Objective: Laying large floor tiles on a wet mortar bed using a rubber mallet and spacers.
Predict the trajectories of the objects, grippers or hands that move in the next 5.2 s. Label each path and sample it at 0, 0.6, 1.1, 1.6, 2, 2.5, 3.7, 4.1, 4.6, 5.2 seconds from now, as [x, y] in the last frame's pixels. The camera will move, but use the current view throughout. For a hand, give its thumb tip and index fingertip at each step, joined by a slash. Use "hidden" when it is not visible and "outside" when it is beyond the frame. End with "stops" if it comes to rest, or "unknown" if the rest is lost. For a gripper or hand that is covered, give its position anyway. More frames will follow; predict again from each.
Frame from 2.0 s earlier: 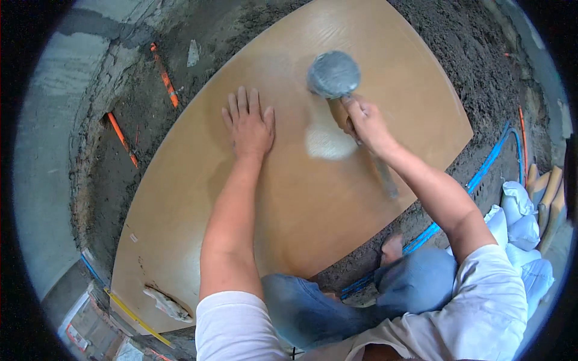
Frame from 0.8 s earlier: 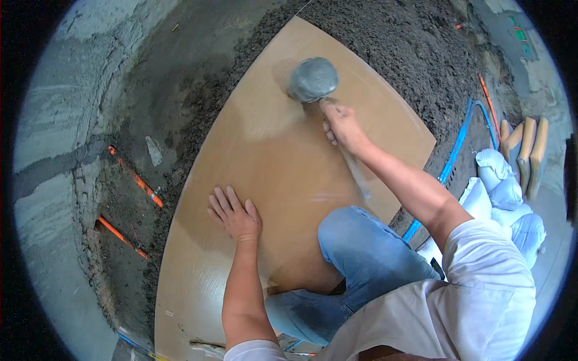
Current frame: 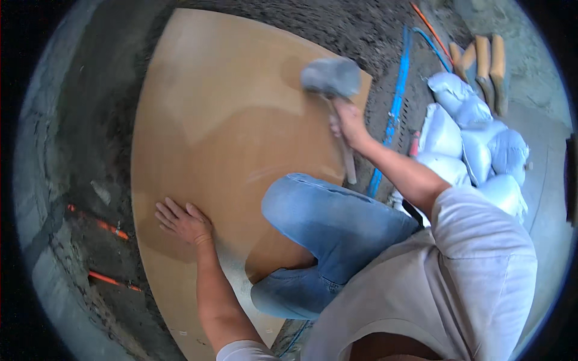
rubber mallet with wooden handle: [331, 79] [308, 72] [237, 63] [261, 75] [255, 96] [250, 91] [231, 242] [198, 218] [180, 212] [270, 237]
left hand: [186, 205]/[165, 201] [192, 204]/[170, 198] [191, 204]/[169, 198] [195, 201]/[172, 196] [197, 196]/[174, 190] [176, 264]/[167, 276] [198, 319]/[199, 327] [259, 294]/[256, 306] [241, 317]/[241, 325] [246, 317]/[243, 324]
right hand: [335, 102]/[335, 115] [316, 93]/[315, 109] [244, 79]/[251, 96] [271, 91]/[279, 107] [267, 121]/[280, 133] [259, 113]/[273, 119] [235, 257]/[226, 250] [215, 248]/[211, 235] [215, 252]/[220, 241] [292, 247]/[291, 236]

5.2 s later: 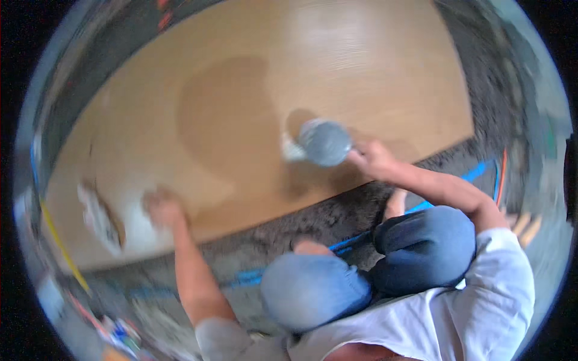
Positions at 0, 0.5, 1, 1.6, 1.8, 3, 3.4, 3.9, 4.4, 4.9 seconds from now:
rubber mallet with wooden handle: [325, 143] [405, 129] [483, 118] [480, 63] [475, 44] [479, 69] [474, 84] stops
notched trowel with red handle: hidden [462, 218] [462, 218] [462, 218] [462, 218] [462, 218] [462, 218] [448, 232] [506, 151] [474, 42]
left hand: [171, 182]/[157, 183] [327, 61]/[320, 38] [427, 63]/[425, 42] [422, 64]/[421, 42] [422, 63]/[422, 42] [420, 62]/[422, 42] [422, 58]/[422, 42] [423, 61]/[422, 43] [423, 63]/[421, 43] [422, 67]/[421, 46]
right hand: [358, 155]/[360, 152] [389, 151]/[376, 157] [460, 139]/[449, 140] [465, 78]/[456, 85] [466, 58]/[454, 63] [463, 82]/[453, 92] [454, 109]/[447, 110] [444, 236]/[441, 243] [511, 163]/[511, 160] [484, 51]/[482, 49]

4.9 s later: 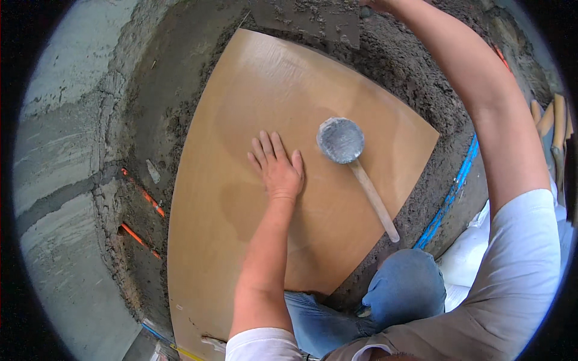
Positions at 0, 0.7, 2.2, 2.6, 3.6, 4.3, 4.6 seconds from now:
notched trowel with red handle: [312, 20] [400, 48] [452, 88] [429, 70] [456, 83] [425, 90] [380, 59]
left hand: [296, 154]/[273, 135] [305, 148]/[283, 128] [292, 146]/[272, 128] unknown
right hand: [335, 7]/[330, 9] [441, 50]/[429, 42] [471, 92]/[472, 78] [451, 79]/[451, 61] [473, 86]/[469, 74] [446, 99]/[449, 87] [402, 56]/[415, 55]

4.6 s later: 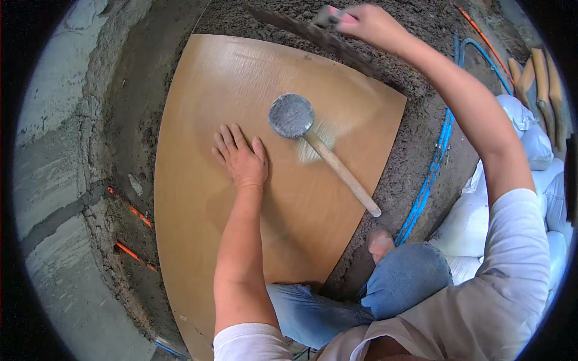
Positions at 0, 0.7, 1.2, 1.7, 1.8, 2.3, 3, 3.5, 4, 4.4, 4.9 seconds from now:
rubber mallet with wooden handle: [292, 116] [292, 116] [292, 116] [292, 116] [292, 116] [321, 115] [325, 146] [203, 99] [222, 99] [295, 158] [328, 157]
notched trowel with red handle: [316, 34] [366, 51] [434, 65] [455, 132] [457, 141] stops
right hand: [340, 27]/[356, 24] [393, 52]/[397, 47] [452, 72]/[451, 76] [455, 137]/[460, 127] [409, 145]/[411, 131] [316, 143]/[323, 167] [337, 167]/[345, 178] [233, 117]/[253, 132] [240, 115]/[251, 129] [305, 167]/[311, 177] [332, 167]/[337, 168]

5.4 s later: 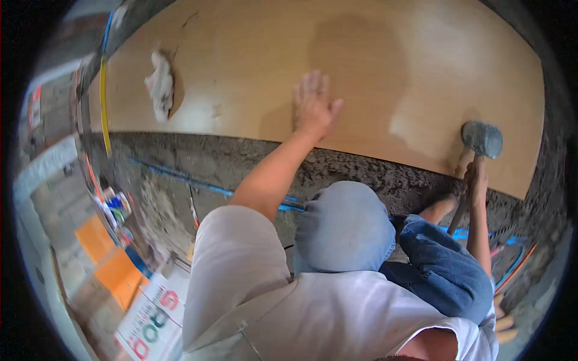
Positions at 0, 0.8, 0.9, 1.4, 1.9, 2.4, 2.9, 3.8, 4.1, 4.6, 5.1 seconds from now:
rubber mallet with wooden handle: [482, 140] [437, 89] [437, 90] [416, 78] [375, 3] [373, 18] [383, 33] [368, 24] [377, 24] [378, 35] [379, 32]
left hand: [339, 102]/[324, 77] [249, 65]/[223, 69] [247, 69]/[222, 72] [243, 24]/[222, 28] [241, 30]/[225, 31] [245, 36]/[228, 35] outside [146, 98]/[144, 90] [184, 32]/[184, 23] outside outside
right hand: [480, 158]/[471, 171] [443, 110]/[435, 126] [437, 111]/[430, 127] [426, 94]/[424, 111] [371, 20]/[371, 37] [363, 34]/[373, 43] [374, 50]/[375, 49] [361, 39]/[368, 41] [369, 42]/[376, 42] [369, 57]/[375, 56] [371, 51]/[377, 51]

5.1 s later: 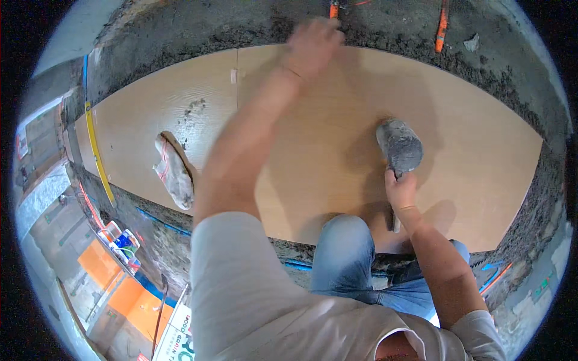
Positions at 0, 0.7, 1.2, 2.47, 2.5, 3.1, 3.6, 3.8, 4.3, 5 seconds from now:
rubber mallet with wooden handle: [399, 146] [391, 146] [389, 119] [404, 137] [403, 150] [385, 188] [437, 232] [448, 223] [500, 194] [481, 202]
left hand: [329, 46]/[337, 35] [259, 151]/[239, 148] [254, 143]/[235, 137] unknown
right hand: [389, 171]/[394, 166] [384, 171]/[391, 172] [386, 153]/[392, 152] [408, 157]/[405, 160] [405, 170]/[399, 173] [398, 208]/[398, 210] [433, 248]/[425, 250] [446, 239]/[438, 243] [492, 207]/[483, 215] [479, 215]/[477, 206]

